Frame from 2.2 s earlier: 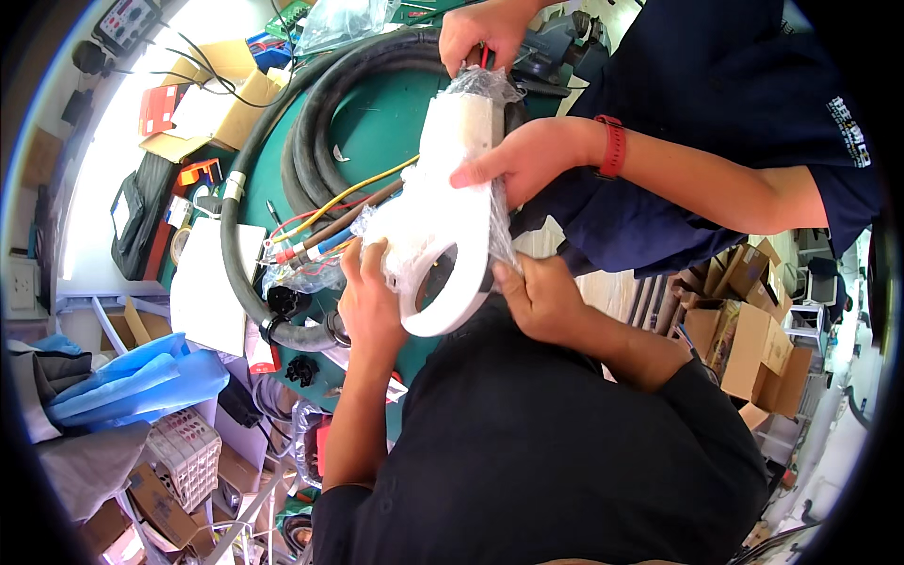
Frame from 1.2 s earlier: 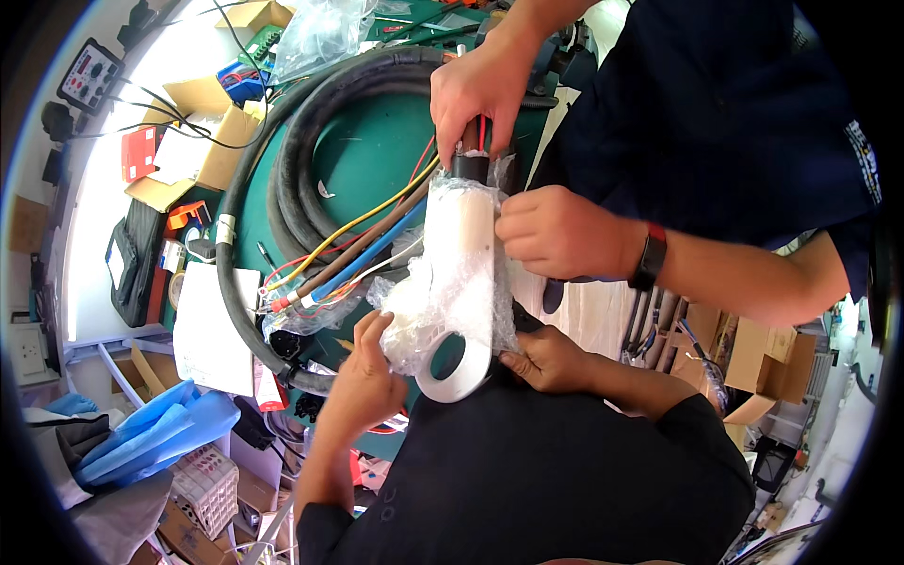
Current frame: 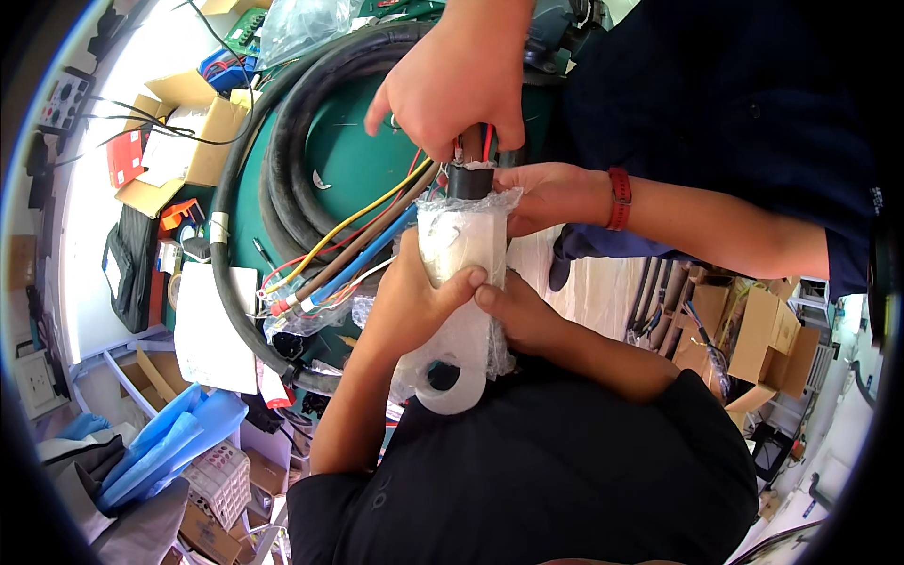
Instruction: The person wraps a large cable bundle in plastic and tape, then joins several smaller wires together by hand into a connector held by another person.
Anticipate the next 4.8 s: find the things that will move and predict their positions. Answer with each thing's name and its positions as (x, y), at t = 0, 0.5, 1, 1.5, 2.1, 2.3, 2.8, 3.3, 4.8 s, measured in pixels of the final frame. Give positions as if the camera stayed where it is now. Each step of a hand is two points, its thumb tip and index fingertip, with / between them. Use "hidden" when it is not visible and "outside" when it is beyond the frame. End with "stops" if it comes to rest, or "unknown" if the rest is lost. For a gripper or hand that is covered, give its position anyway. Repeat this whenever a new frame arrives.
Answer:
left hand: (482, 270)/(438, 228) (483, 304)/(424, 250) (433, 221)/(427, 203) (420, 226)/(411, 218) (418, 251)/(411, 244) (420, 215)/(416, 214) (428, 224)/(421, 225) (426, 223)/(417, 223) (437, 214)/(441, 206)
right hand: (476, 287)/(447, 267) (455, 349)/(443, 327) (453, 338)/(445, 318) (454, 339)/(449, 319) (456, 344)/(452, 327) (457, 340)/(454, 327) (457, 342)/(462, 334) (460, 341)/(457, 321) (470, 341)/(460, 322)

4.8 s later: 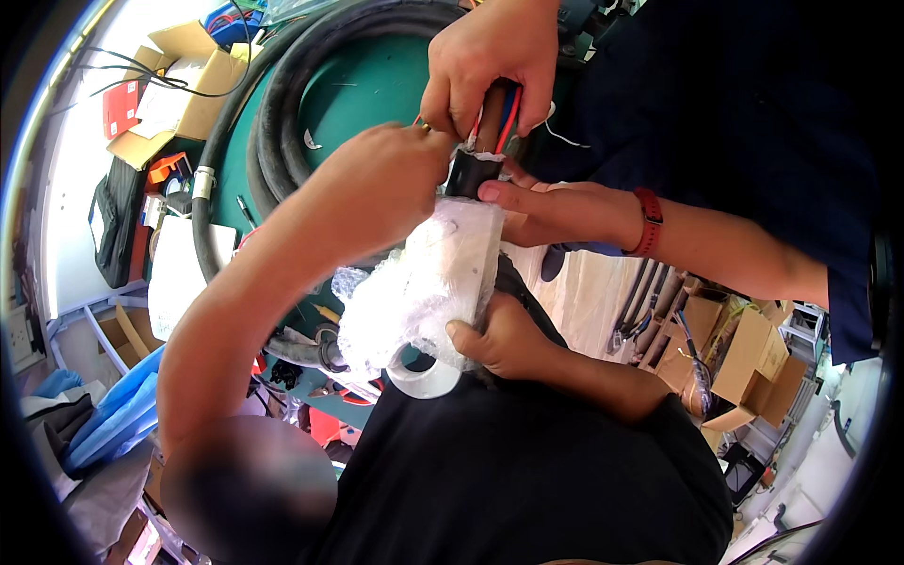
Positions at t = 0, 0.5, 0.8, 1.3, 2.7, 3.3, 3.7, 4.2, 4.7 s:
white charging connector in bubble wrap: (438, 290) (435, 294) (433, 297) (439, 298) (439, 315) (427, 299) (417, 284) (397, 273) (378, 261)
left hand: (426, 183)/(431, 174) (429, 167)/(416, 161) (388, 64)/(377, 44) (375, 161)/(380, 172) (376, 161)/(381, 131) (422, 416)/(356, 334) (433, 379)/(371, 310) (435, 368)/(384, 316) (416, 348)/(366, 322)
right hand: (448, 326)/(440, 303) (446, 337)/(439, 312) (444, 338)/(436, 316) (449, 342)/(441, 313) (447, 384)/(441, 347) (442, 333)/(433, 308) (427, 378)/(450, 303) (448, 333)/(481, 329) (397, 359)/(436, 357)

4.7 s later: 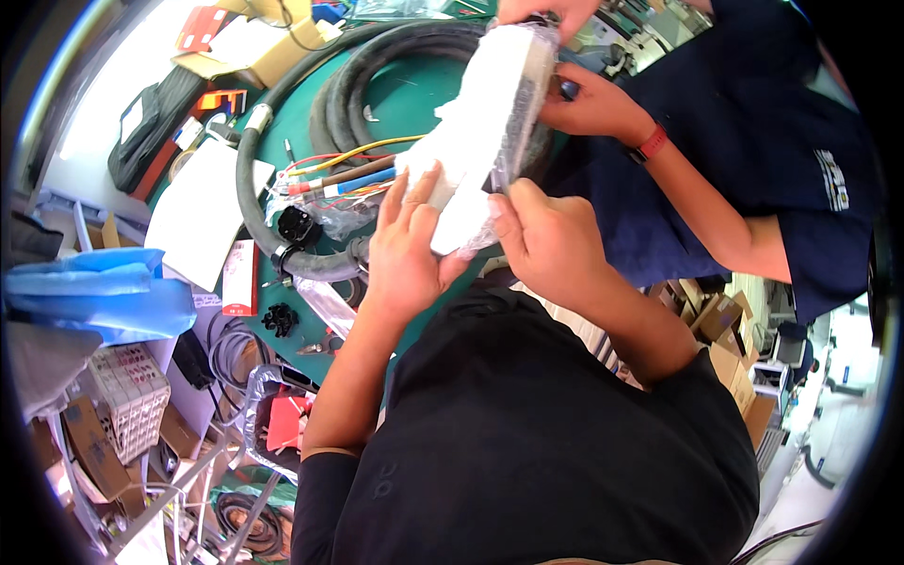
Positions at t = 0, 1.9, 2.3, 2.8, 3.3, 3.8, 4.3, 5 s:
white charging connector in bubble wrap: (483, 136) (430, 59) (444, 63) (449, 73) (494, 143) (492, 183) (492, 183) (488, 162)
left hand: (470, 247)/(436, 209) (336, 46)/(338, 86) (359, 34)/(348, 69) (401, 80)/(383, 99) (507, 194)/(473, 176) (505, 254)/(472, 213) (447, 245)/(453, 197) (465, 220)/(462, 200)
right hand: (487, 203)/(512, 217) (433, 155)/(450, 137) (417, 182)/(430, 186) (422, 179)/(431, 186) (483, 204)/(480, 198) (545, 203)/(498, 199) (498, 219)/(488, 206) (499, 190)/(487, 188)

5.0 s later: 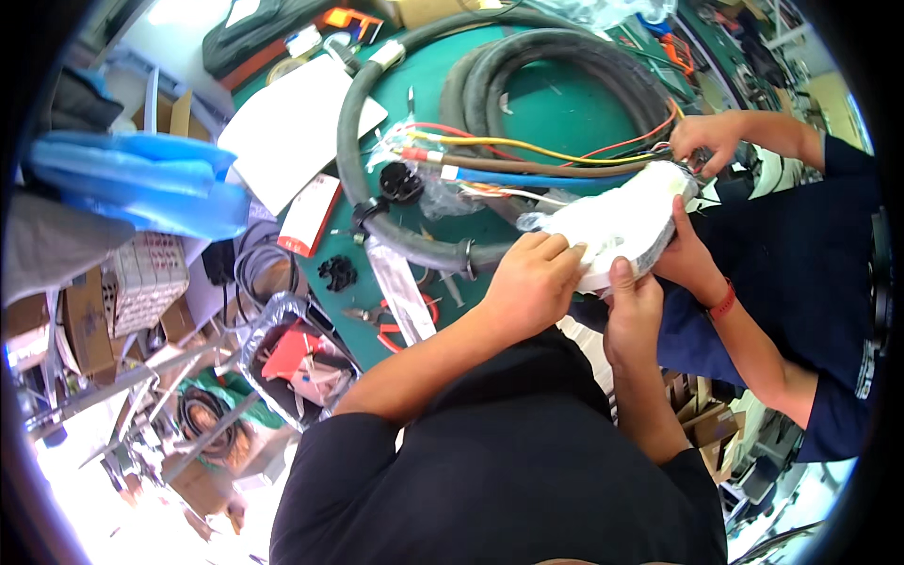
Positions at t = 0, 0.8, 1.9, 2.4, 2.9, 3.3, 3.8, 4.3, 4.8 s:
white charging connector in bubble wrap: (621, 223) (619, 213) (621, 206) (625, 211) (631, 211) (620, 209) (600, 214) (608, 219) (617, 217)
left hand: (577, 269)/(584, 250) (564, 238)/(568, 218) (558, 271)/(565, 247) (555, 266)/(553, 254) (582, 280)/(594, 221) (600, 273)/(601, 233) (615, 256)/(607, 218) (606, 249)/(600, 215) (603, 256)/(602, 221)
right hand: (621, 256)/(606, 243) (589, 236)/(582, 262) (584, 228)/(564, 265) (587, 235)/(571, 281) (588, 239)/(580, 283) (605, 236)/(603, 279) (643, 199)/(638, 254) (637, 241)/(618, 282) (656, 262)/(642, 292)

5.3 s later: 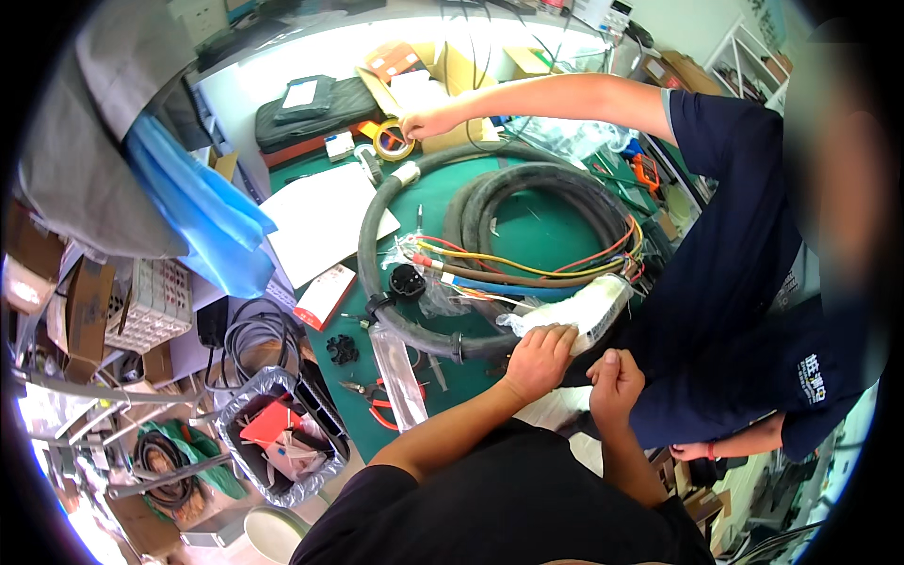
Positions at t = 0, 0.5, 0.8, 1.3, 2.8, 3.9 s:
left hand: (569, 356)/(575, 326) (567, 355)/(572, 327) (565, 353)/(570, 327) (564, 355)/(569, 332) (553, 349)/(557, 325) (551, 351)/(549, 331)
right hand: (608, 350)/(600, 372) (592, 331)/(593, 334) (581, 322)/(585, 319) (584, 289)/(603, 250) (607, 390)/(625, 361) (541, 436)/(539, 420)

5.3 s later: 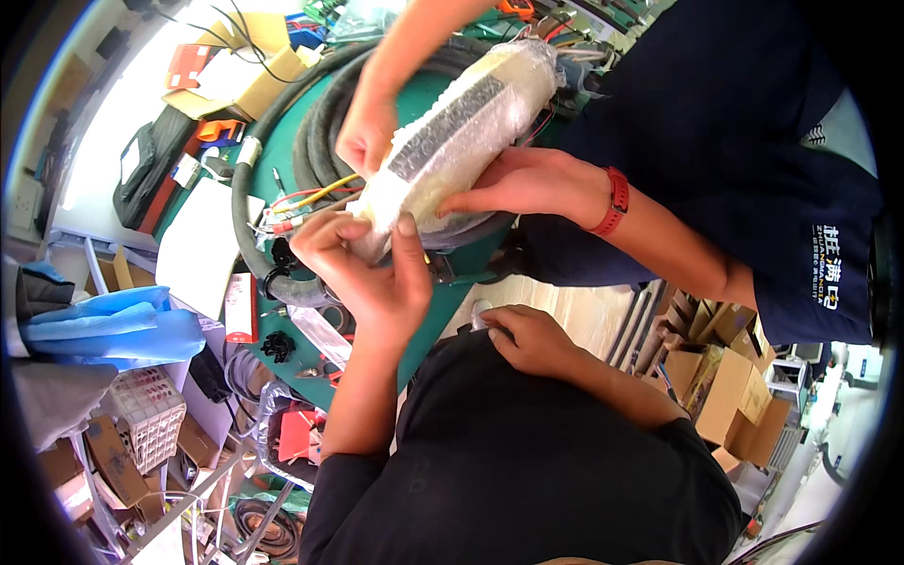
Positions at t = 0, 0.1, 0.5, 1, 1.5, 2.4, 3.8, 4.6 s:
white charging connector in bubble wrap: (449, 144) (433, 129) (443, 146) (452, 160) (431, 183) (461, 209) (482, 199) (463, 232)
yellow packing tape roll: (183, 135) (183, 135) (183, 135) (476, 216) (458, 179) (422, 109) (434, 173) (347, 267)
left hand: (408, 218)/(357, 224) (387, 207)/(331, 213) (400, 214)/(356, 213) (410, 220)/(372, 217) (420, 221)/(381, 220) (469, 248)/(448, 234) (470, 246)/(449, 211) (422, 325)/(380, 276)
right hand: (494, 334)/(486, 317) (496, 311)/(489, 291) (486, 280)/(503, 230) (467, 227)/(470, 185) (477, 268)/(480, 241) (395, 157)/(397, 121) (403, 169)/(422, 173) (419, 179)/(378, 214)

